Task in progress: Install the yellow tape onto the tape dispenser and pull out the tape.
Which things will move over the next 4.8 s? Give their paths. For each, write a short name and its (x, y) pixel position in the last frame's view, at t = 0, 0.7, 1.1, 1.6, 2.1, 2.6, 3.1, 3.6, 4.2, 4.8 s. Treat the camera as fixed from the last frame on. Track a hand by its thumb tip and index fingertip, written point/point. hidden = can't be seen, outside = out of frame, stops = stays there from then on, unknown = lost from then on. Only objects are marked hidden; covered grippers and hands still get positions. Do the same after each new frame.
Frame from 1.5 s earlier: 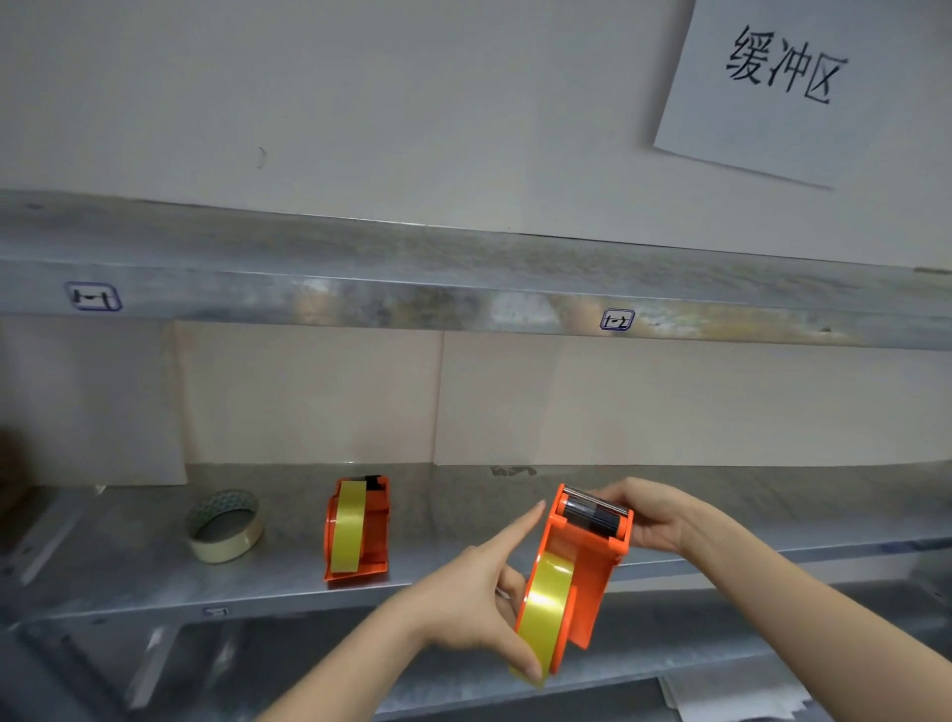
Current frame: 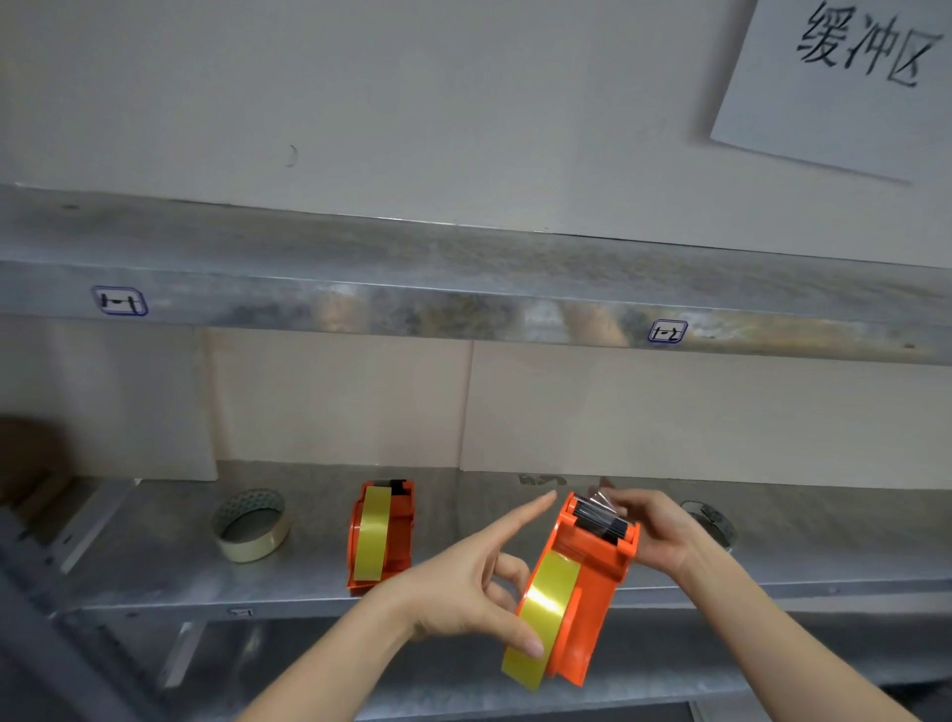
orange tape dispenser with yellow tape: (570, 592) (573, 565) (575, 567) (570, 624) (569, 635) (583, 598) (582, 597) (594, 583) (554, 553) (492, 529)
left hand: (542, 651)/(560, 493) (541, 624)/(556, 473) (516, 603)/(529, 463) (484, 615)/(544, 500) (479, 631)/(556, 511) (494, 607)/(562, 519) (496, 607)/(565, 515) (511, 591)/(573, 505) (488, 569)/(528, 489) (494, 526)/(476, 480)
right hand: (590, 499)/(594, 490) (585, 488)/(581, 472) (610, 502)/(576, 480) (687, 583)/(671, 555) (710, 503)/(653, 544) (678, 510)/(628, 497) (681, 531)/(676, 501) (649, 541)/(691, 574) (602, 554)/(590, 544) (597, 550)/(579, 550)

